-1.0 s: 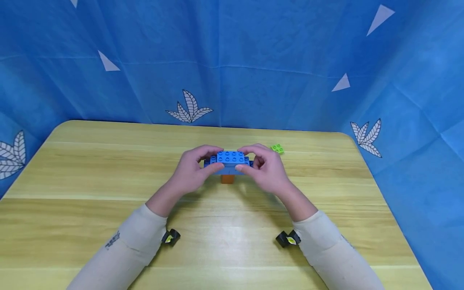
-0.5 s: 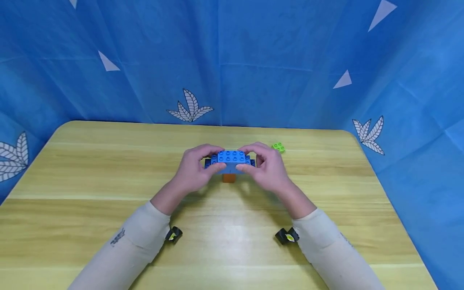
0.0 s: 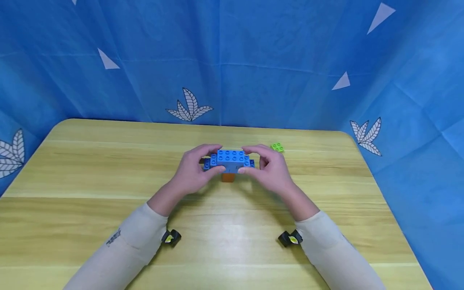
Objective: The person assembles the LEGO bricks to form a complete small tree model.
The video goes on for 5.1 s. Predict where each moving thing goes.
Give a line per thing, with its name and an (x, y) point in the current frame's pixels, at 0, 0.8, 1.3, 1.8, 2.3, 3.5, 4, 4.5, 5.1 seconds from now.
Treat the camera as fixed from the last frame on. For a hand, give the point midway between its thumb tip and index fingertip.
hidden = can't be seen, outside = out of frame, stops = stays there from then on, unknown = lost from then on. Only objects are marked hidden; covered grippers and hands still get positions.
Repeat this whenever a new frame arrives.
lime green square LEGO brick: (277, 147) (277, 147) (277, 148) (269, 139) (247, 145) (235, 150) (235, 150) (234, 151) (233, 141)
left hand: (225, 157) (220, 163) (219, 163) (222, 162) (222, 162) (223, 162) (222, 161) (215, 162) (212, 157)
right hand: (243, 159) (279, 148) (279, 149) (271, 141) (250, 147) (234, 150) (237, 150) (255, 164) (254, 161)

